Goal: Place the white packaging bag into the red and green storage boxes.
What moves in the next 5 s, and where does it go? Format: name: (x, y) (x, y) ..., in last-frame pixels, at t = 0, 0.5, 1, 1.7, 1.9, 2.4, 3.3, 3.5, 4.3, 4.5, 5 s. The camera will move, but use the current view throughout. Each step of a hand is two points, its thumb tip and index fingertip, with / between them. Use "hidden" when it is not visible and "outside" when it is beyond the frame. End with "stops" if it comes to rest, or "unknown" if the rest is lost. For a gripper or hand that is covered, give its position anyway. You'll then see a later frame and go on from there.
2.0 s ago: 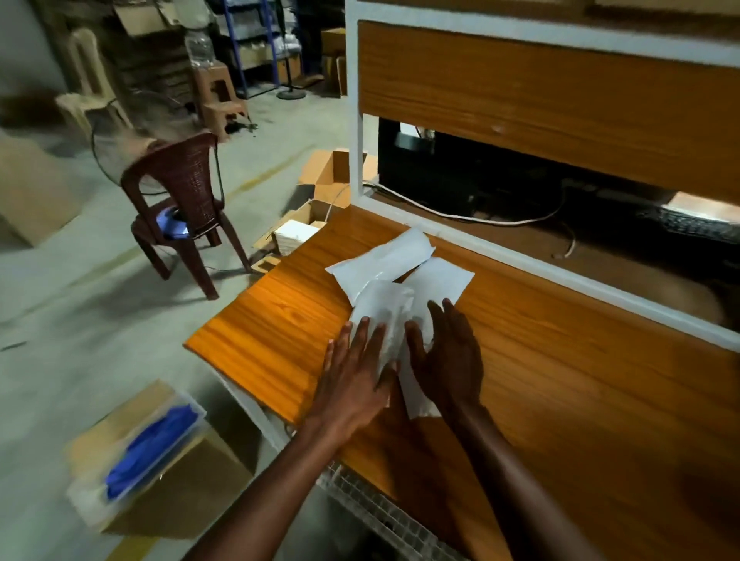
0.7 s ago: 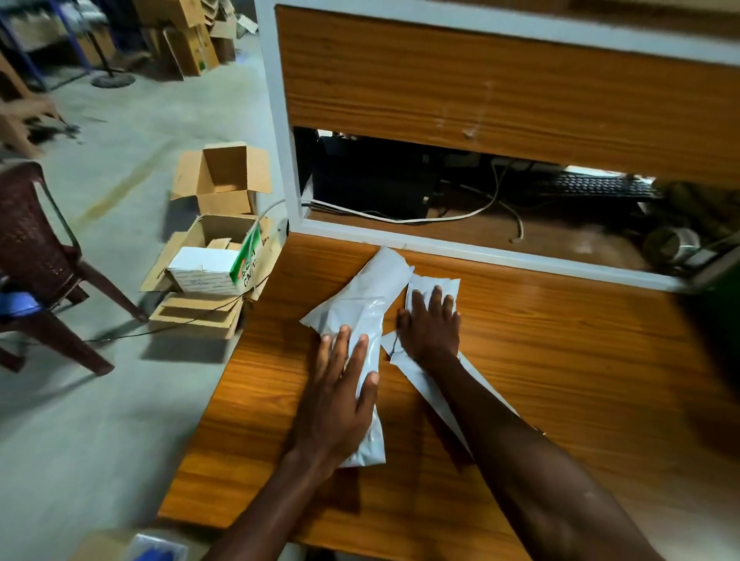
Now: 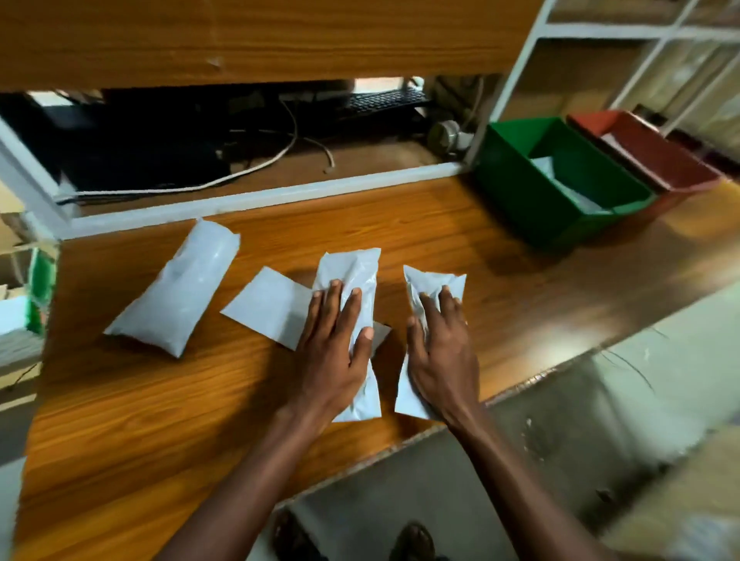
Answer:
white packaging bag: (347, 335) (598, 379) (729, 299) (710, 133) (659, 137) (593, 166) (606, 159) stops
white packaging bag: (428, 341) (635, 407) (737, 341) (729, 164) (729, 146) (706, 136) (613, 160) (615, 160) (629, 155) stops
left hand: (368, 331)/(355, 287) (616, 377)/(600, 335) outside/(727, 268) (711, 131)/(694, 107) (665, 128)/(645, 111) (603, 161)/(584, 144) (688, 113)/(666, 89) (682, 120)/(658, 97) (728, 236)/(699, 226) (727, 281)/(691, 276) (645, 401)/(597, 404)
right hand: (416, 319)/(427, 293) (647, 386)/(645, 362) outside (738, 143)/(724, 130) (737, 126)/(719, 114) (710, 117)/(692, 106) (606, 152)/(599, 140) (608, 148)/(599, 137) (719, 216)/(685, 206) (711, 260)/(661, 250) (612, 351)/(555, 325)

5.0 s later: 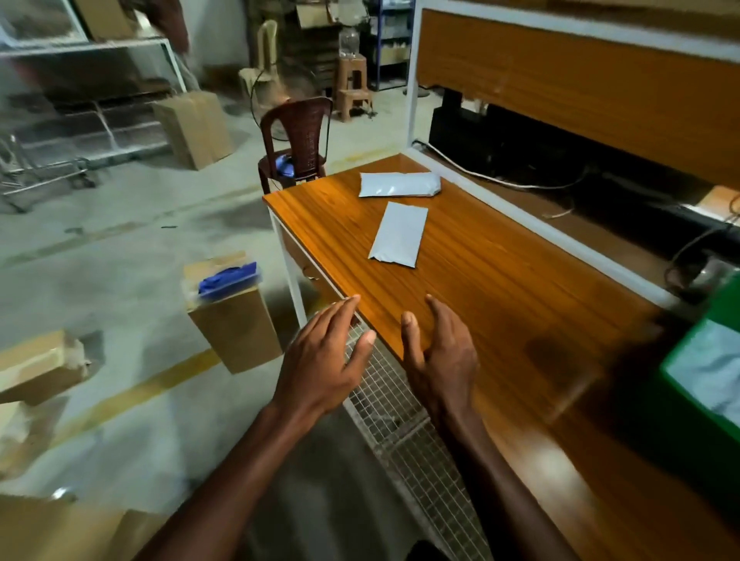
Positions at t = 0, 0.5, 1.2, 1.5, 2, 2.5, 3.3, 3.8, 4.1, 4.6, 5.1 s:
white packaging bag: (400, 184) (400, 184) (395, 177) (397, 185) (392, 190) (393, 213) (579, 342) outside outside outside outside
white packaging bag: (399, 234) (399, 234) (392, 235) (393, 241) (397, 246) (416, 282) (659, 536) outside outside outside outside
left hand: (370, 331)/(359, 295) (351, 211)/(346, 193) (395, 178)/(408, 172) (399, 193)/(417, 181) (400, 194)/(417, 178) (399, 217)/(420, 207) (614, 359)/(669, 331) outside outside outside outside
right hand: (409, 314)/(427, 296) (380, 213)/(396, 212) (388, 216)/(399, 214) (386, 214)/(405, 219) (379, 216)/(403, 214) (406, 239)/(428, 244) (642, 446)/(703, 459) outside outside outside outside

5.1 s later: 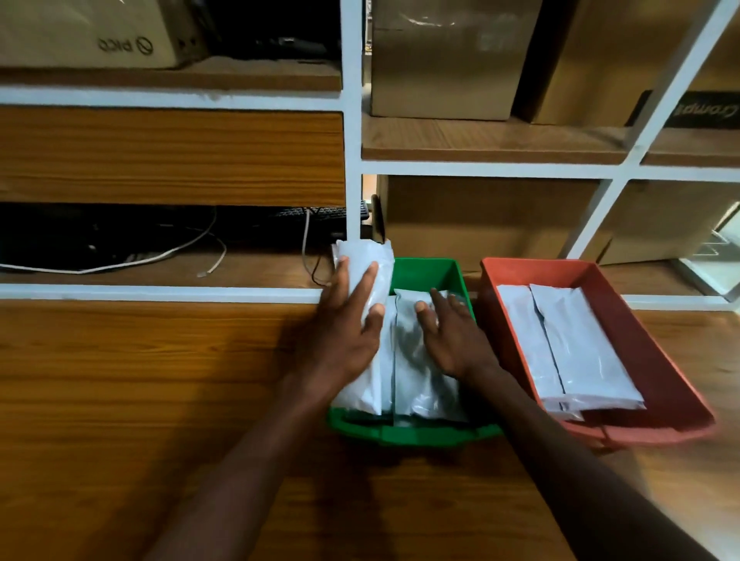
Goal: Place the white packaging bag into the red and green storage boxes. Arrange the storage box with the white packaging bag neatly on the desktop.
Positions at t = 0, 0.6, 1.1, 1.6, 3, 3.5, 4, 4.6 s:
white packaging bag: (360, 327) (387, 351) (387, 353) (413, 341) stops
red storage box: (585, 353) (585, 353) (585, 353) (585, 353) outside outside outside outside
left hand: (379, 304)/(373, 262) (411, 339)/(398, 306) (414, 335)/(400, 300) (498, 345)/(472, 296) (736, 307)/outside outside outside (531, 324)/(482, 299)
right hand: (422, 306)/(433, 292) (479, 322)/(483, 287) (471, 341)/(477, 304) (543, 330)/(557, 298) outside outside outside (611, 320)/(583, 298)

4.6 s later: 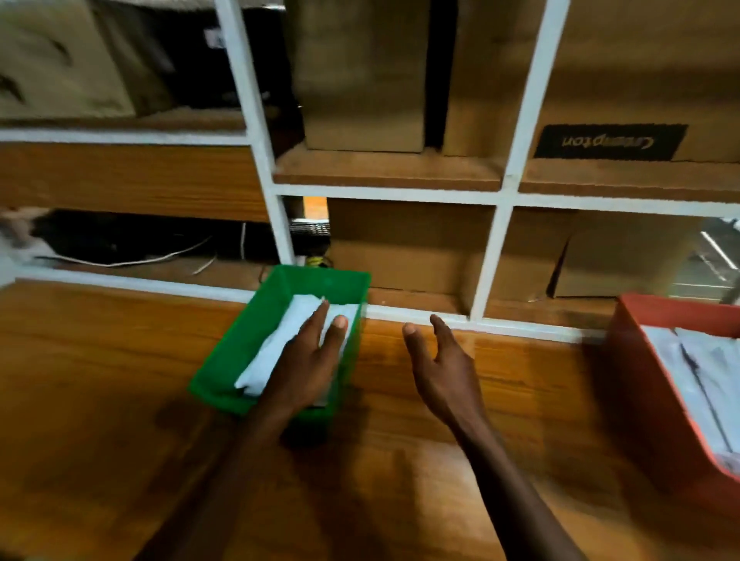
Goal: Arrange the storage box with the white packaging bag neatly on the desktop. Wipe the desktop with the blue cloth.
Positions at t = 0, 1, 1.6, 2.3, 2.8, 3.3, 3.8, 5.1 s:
green storage box: (289, 345) (353, 359) (532, 402) (556, 395) (556, 385) (556, 385) hidden hidden
left hand: (341, 318)/(330, 298) (305, 313)/(316, 333) (468, 344)/(478, 356) (503, 342)/(509, 362) (478, 362)/(455, 340) (221, 467)/(217, 426) outside outside
right hand: (410, 322)/(431, 309) (407, 323)/(397, 326) (606, 364)/(597, 357) (635, 351)/(620, 345) (565, 355)/(578, 341) (302, 438)/(323, 411) outside outside

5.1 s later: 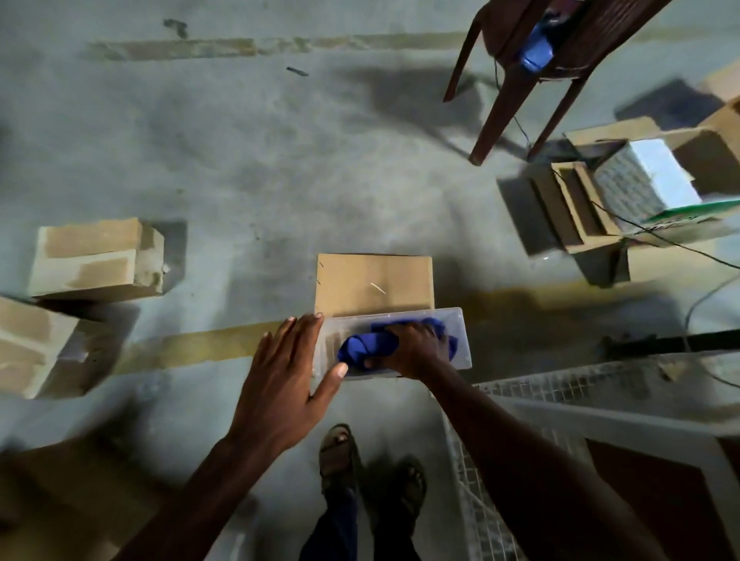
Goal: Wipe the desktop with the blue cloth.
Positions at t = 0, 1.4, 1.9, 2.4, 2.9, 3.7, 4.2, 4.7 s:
blue cloth: (395, 345) outside outside outside outside outside outside hidden
left hand: (339, 365)/(318, 319) outside outside outside outside outside outside unknown
right hand: (364, 362)/(386, 331) outside outside outside outside unknown

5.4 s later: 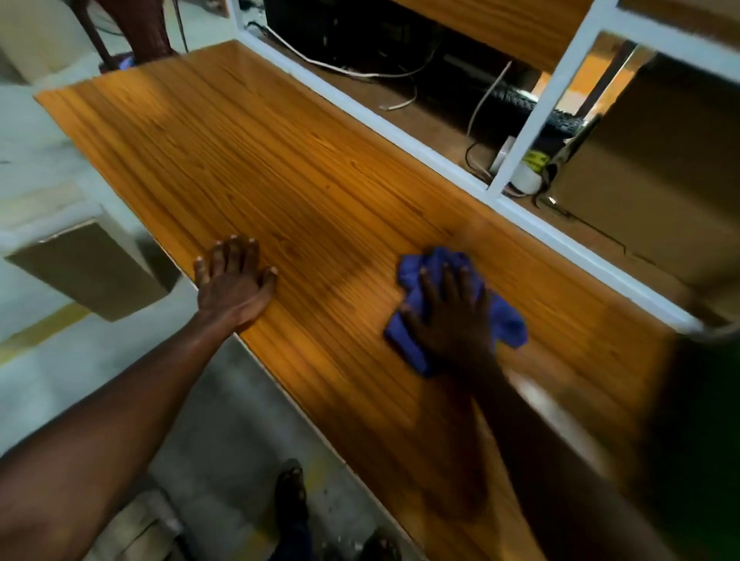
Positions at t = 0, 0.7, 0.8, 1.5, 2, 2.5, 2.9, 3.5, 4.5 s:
blue cloth: (449, 310) (610, 332) (618, 335) outside outside outside (413, 457) (263, 295) (101, 131)
left hand: (272, 269)/(249, 239) (369, 333)/(340, 294) (368, 333)/(338, 295) unknown
right hand: (406, 311)/(425, 278) (580, 302)/(607, 302) (590, 302)/(616, 304) unknown

